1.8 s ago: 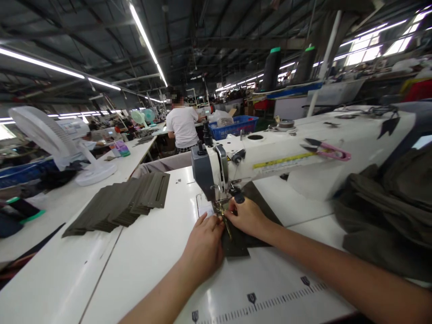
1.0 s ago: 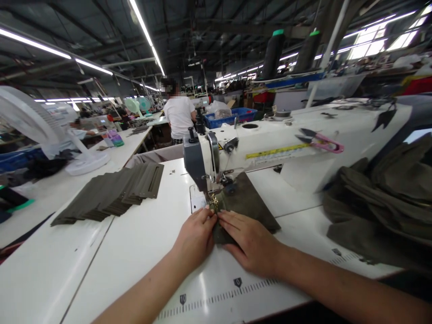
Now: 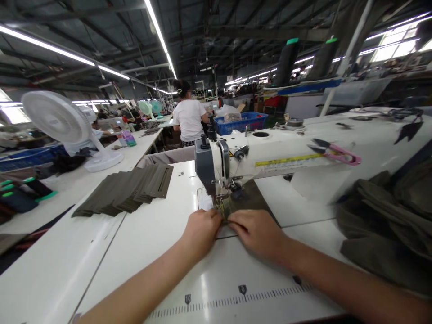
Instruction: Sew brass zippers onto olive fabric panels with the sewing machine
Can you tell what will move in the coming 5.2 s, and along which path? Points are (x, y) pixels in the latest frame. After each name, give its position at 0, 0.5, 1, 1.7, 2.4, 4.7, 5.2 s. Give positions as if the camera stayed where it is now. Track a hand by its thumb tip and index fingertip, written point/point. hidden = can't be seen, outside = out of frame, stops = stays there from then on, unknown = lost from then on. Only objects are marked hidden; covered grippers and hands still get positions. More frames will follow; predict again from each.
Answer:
olive fabric panel with brass zipper and sewn facing: (246, 203) (248, 204) (244, 199) (244, 196) (242, 196) (265, 229) (268, 219)
left hand: (218, 222)/(220, 224) (218, 222)/(222, 223) (215, 219)/(221, 217) (218, 213)/(221, 215) (215, 213)/(218, 213) (266, 267)/(282, 248) (283, 257)/(288, 230)
right hand: (230, 221)/(226, 222) (233, 223)/(225, 221) (228, 217)/(222, 210) (227, 213)/(222, 210) (226, 210)/(221, 208) unknown

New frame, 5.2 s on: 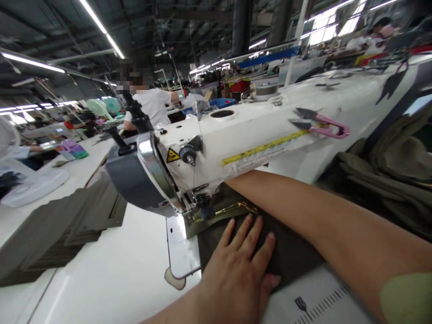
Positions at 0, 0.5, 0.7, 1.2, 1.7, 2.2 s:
olive fabric panel with brass zipper and sewn facing: (253, 229) (245, 249) (239, 254) (239, 247) (237, 244) (234, 239)
left hand: (280, 283)/(279, 239) (188, 248)/(188, 232) (188, 241)/(193, 232) (190, 238)/(195, 236) (191, 236)/(194, 238) (188, 232)/(192, 233)

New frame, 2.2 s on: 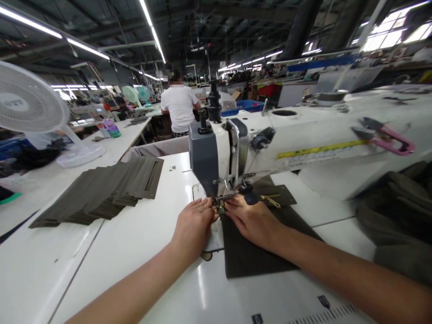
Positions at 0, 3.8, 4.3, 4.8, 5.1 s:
olive fabric panel with brass zipper: hidden outside outside (364, 298) (280, 303)
right hand: (229, 211)/(222, 211) outside outside outside outside

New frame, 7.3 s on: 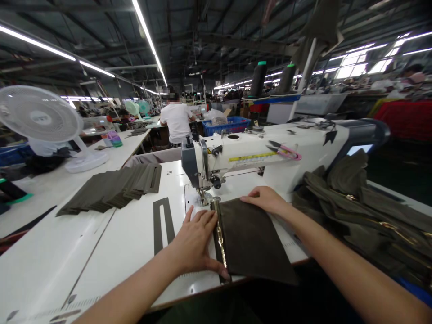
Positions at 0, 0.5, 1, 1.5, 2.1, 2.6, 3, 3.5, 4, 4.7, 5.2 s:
olive fabric panel with brass zipper: (248, 238) (250, 237) (245, 234) (247, 233) (251, 233) (250, 231) (243, 231) (243, 233) (242, 232) (242, 236) (243, 237)
slotted olive fabric strip: (164, 225) (164, 225) (164, 225) (164, 225) (164, 225) (164, 225) (164, 225) (164, 225) (164, 225) (164, 225) (184, 268)
right hand: (241, 197)/(248, 199) (249, 199)/(254, 188) (228, 220)/(222, 216) (225, 235)/(219, 219) (236, 274)/(222, 249) (233, 254)/(220, 236) (223, 231)/(217, 211) (218, 247)/(217, 257) (216, 253)/(213, 255) (224, 229)/(216, 213) (222, 232)/(215, 216)

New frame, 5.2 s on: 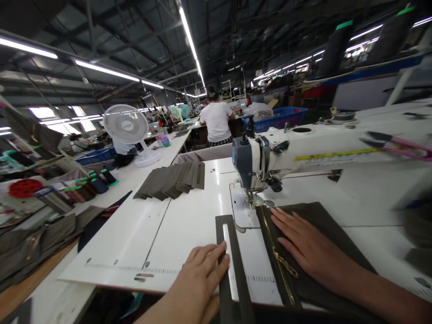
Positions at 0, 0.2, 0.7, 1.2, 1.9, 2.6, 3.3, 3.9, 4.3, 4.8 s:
olive fabric panel with brass zipper: (311, 252) (307, 252) (311, 248) (308, 245) (309, 232) (308, 242) (293, 219) (298, 229) (295, 224) (297, 218)
slotted olive fabric strip: (232, 265) (235, 267) (277, 256) (271, 251) (256, 237) (267, 249) (265, 230) (269, 242) (267, 235) (261, 221)
left hand: (210, 300)/(235, 263) (216, 264)/(234, 246) (254, 230)/(267, 221) (260, 228)/(267, 227) (259, 230)/(270, 223) (257, 224)/(267, 219) (254, 210)/(259, 208) (255, 211)/(260, 208) (253, 209)/(258, 206) (252, 222)/(261, 216)
right hand: (278, 239)/(267, 219) (279, 237)/(267, 218) (283, 239)/(266, 216) (282, 234)/(265, 212) (274, 226)/(265, 206) (278, 235)/(260, 214) (273, 223)/(254, 203) (272, 219)/(257, 204) (270, 213)/(256, 200) (277, 256)/(267, 253)

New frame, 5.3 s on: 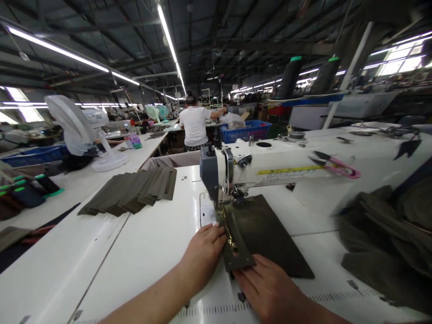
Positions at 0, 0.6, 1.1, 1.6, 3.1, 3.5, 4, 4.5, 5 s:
olive fabric panel with brass zipper: (262, 236) (257, 220) (253, 213) (251, 215) (254, 218) (251, 217) (256, 220) (253, 214) (248, 207)
slotted olive fabric strip: (232, 236) (229, 221) (226, 218) (224, 217) (230, 217) (227, 224) (227, 224) (227, 217) (224, 210)
left hand: (223, 244)/(230, 237) (222, 226)/(227, 221) (215, 230)/(226, 220) (229, 244)/(231, 235) (226, 244)/(229, 246) (223, 252)/(222, 251) (219, 249)/(229, 240) (222, 235)/(228, 233) (221, 223)/(227, 219)
right hand: (245, 279)/(233, 277) (237, 246)/(229, 252) (238, 231)/(229, 229) (232, 218)/(231, 218) (234, 203)/(234, 206) (238, 217)/(234, 217) (234, 252)/(223, 243) (234, 237)/(222, 237) (233, 223)/(228, 228)

